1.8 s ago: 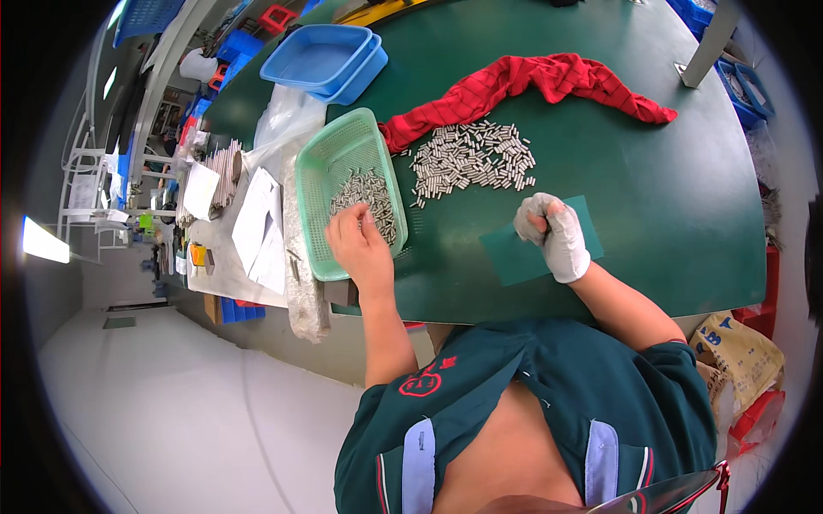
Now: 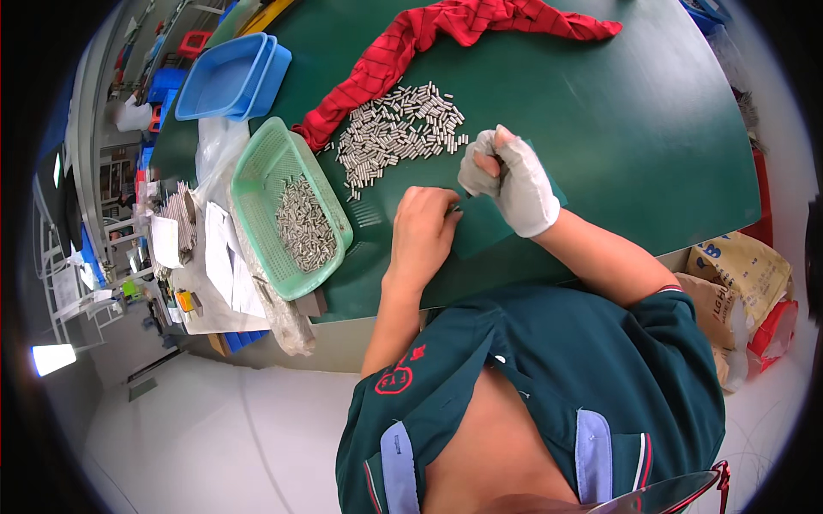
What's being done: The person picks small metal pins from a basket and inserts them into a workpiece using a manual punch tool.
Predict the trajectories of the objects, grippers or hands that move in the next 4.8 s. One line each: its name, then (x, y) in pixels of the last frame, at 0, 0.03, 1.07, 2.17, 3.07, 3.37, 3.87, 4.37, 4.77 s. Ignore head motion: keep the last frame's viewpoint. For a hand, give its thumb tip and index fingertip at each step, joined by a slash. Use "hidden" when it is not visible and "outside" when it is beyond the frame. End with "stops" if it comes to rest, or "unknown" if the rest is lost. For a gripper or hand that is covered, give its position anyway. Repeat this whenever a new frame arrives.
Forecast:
dark slim hand punch tool: (489, 180) (488, 179) (482, 186) (478, 200) (473, 198) (476, 194) (473, 197) stops
small metal pin: (455, 208) (454, 209) (457, 211) (422, 212) hidden hidden hidden hidden hidden
small metal pin: hidden hidden hidden hidden hidden hidden hidden (414, 171) (418, 191)
left hand: (454, 211)/(454, 200) (452, 212)/(452, 202) (453, 215)/(451, 211) (420, 215)/(415, 213) (382, 187)/(377, 183) (397, 162)/(395, 155) (395, 161)/(396, 158) (411, 175)/(405, 174) (415, 190)/(408, 190)
right hand: (504, 124)/(498, 172) (502, 124)/(497, 172) (486, 132)/(487, 180) (487, 161)/(490, 194) (485, 146)/(490, 184) (485, 138)/(492, 181) (487, 138)/(494, 183) (490, 138)/(494, 183) (489, 148)/(492, 188)

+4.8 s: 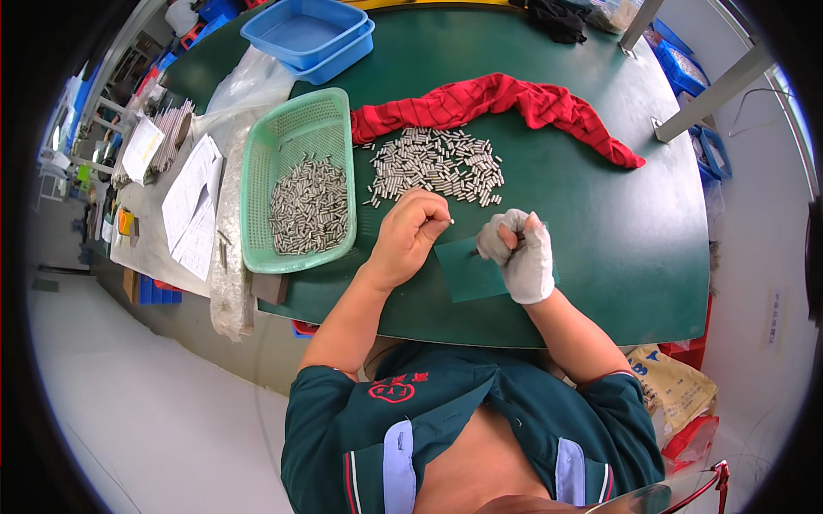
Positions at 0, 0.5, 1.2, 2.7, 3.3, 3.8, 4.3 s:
small metal pin: (450, 221) (463, 250) (462, 252) (462, 252) (429, 238) (355, 188) hidden
left hand: (448, 219)/(442, 217) (453, 251)/(456, 246) (456, 253)/(455, 251) (455, 250)/(454, 245) (429, 237)/(423, 233) (358, 194)/(357, 185) (423, 190)/(424, 184)
right hand: (535, 210)/(514, 245) (549, 194)/(521, 235) (543, 195)/(517, 235) (537, 208)/(511, 246) (525, 229)/(504, 254) (524, 227)/(502, 253) (521, 222)/(502, 251)

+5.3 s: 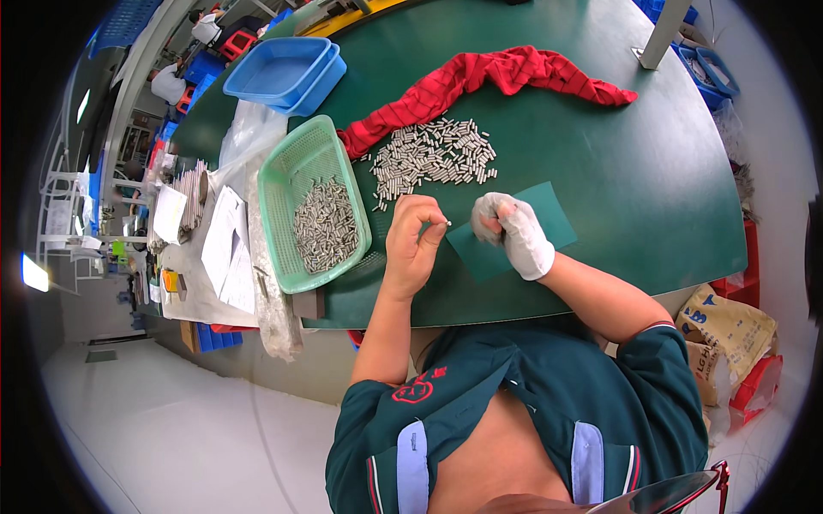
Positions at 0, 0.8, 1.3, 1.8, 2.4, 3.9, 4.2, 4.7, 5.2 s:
dark slim hand punch tool: (499, 231) (507, 206) (502, 207) (502, 207) (501, 207) (498, 221) stops
small metal pin: (447, 224) (472, 232) (473, 234) (474, 234) (473, 235) (427, 235) hidden hidden hidden
left hand: (447, 221)/(440, 219) (468, 234)/(468, 226) (467, 235)/(466, 231) (467, 236)/(467, 233) (467, 236)/(466, 232) (429, 232)/(418, 234) (369, 224)/(362, 224) (416, 189)/(417, 177) (429, 198)/(426, 191)
right hand: (504, 200)/(499, 230) (526, 160)/(515, 203) (525, 156)/(513, 201) (523, 157)/(512, 202) (520, 157)/(510, 203) (517, 179)/(512, 217) stops

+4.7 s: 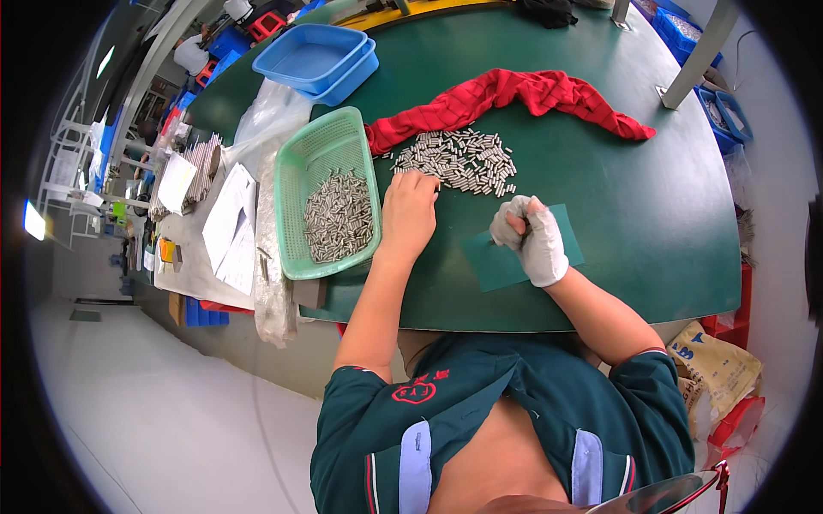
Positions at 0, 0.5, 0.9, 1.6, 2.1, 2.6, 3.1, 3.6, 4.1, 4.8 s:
small metal pin: hidden hidden (448, 215) (477, 242) (483, 247) (483, 247) (483, 248) (484, 247) (426, 233) hidden
left hand: (434, 195)/(437, 183) (445, 205)/(443, 198) (444, 216)/(442, 211) (472, 241)/(470, 236) (475, 249)/(477, 244) unknown
right hand: (535, 194)/(522, 230) (534, 194)/(521, 233) (532, 191)/(520, 232) (535, 188)/(520, 228) (548, 174)/(530, 216) (544, 175)/(526, 217) (536, 185)/(521, 227) (533, 196)/(518, 232) stops

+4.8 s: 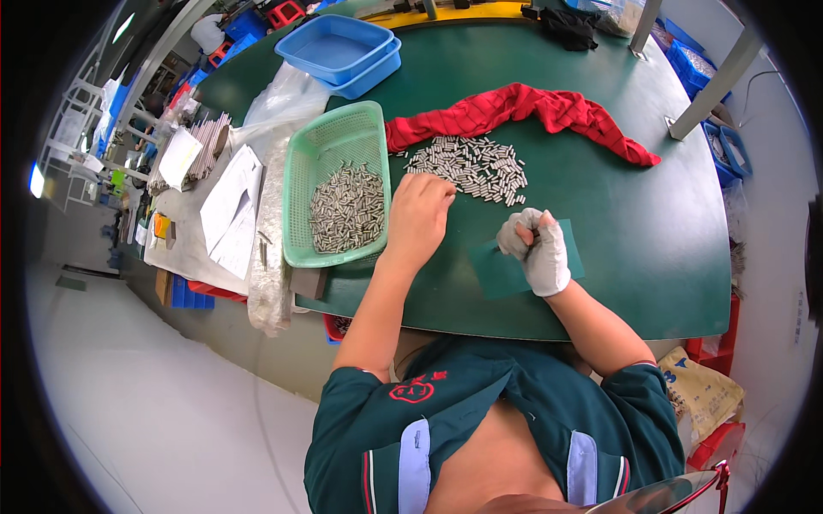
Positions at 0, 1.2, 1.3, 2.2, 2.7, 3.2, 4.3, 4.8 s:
small metal pin: hidden (476, 237) (478, 237) (488, 256) (489, 256) hidden (494, 253) hidden
left hand: (445, 197)/(445, 190) (475, 237)/(473, 234) (475, 238)/(473, 235) (482, 258)/(484, 253) (482, 258)/(482, 255) unknown
right hand: (549, 208)/(530, 241) (549, 209)/(527, 243) (551, 207)/(528, 241) (559, 188)/(543, 227) (556, 190)/(538, 230) (554, 192)/(535, 232) (547, 206)/(533, 243) (546, 205)/(529, 239)

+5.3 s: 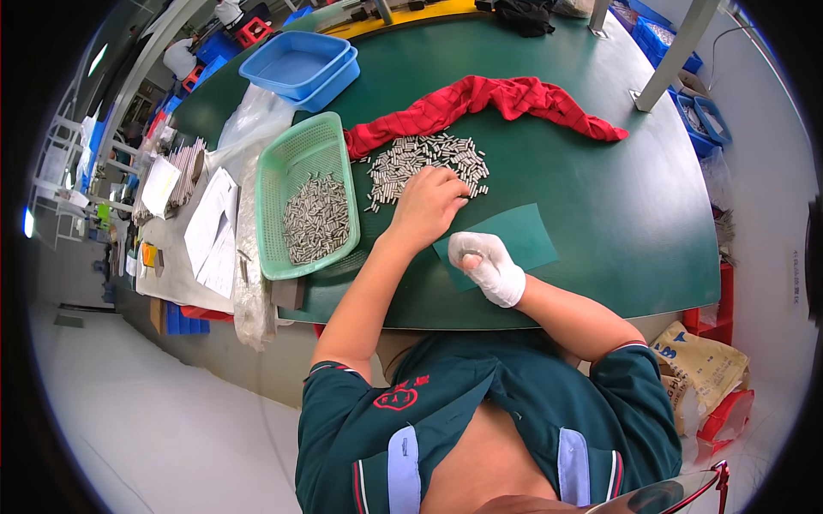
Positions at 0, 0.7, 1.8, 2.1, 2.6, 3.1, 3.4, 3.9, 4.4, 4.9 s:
dark slim hand punch tool: (475, 254) (482, 248) (489, 221) (486, 234) (493, 235) (492, 236) (490, 236) (483, 229) stops
small metal pin: hidden hidden hidden hidden (398, 244) (404, 251) (414, 255) (451, 257) stops
left hand: (459, 202)/(461, 194) (453, 206)/(452, 198) (445, 228)/(444, 224) (429, 242)/(430, 227) (397, 247)/(396, 239) (401, 254)/(398, 249) (411, 254)/(413, 249) (447, 261)/(445, 257) stops
right hand: (463, 259)/(461, 267) (478, 236)/(471, 256) (521, 173)/(508, 216) (501, 204)/(491, 237) (515, 205)/(501, 239) (514, 203)/(498, 239) (508, 205)/(495, 239) (495, 189)/(488, 230) (504, 180)/(490, 225) (498, 185)/(490, 226)

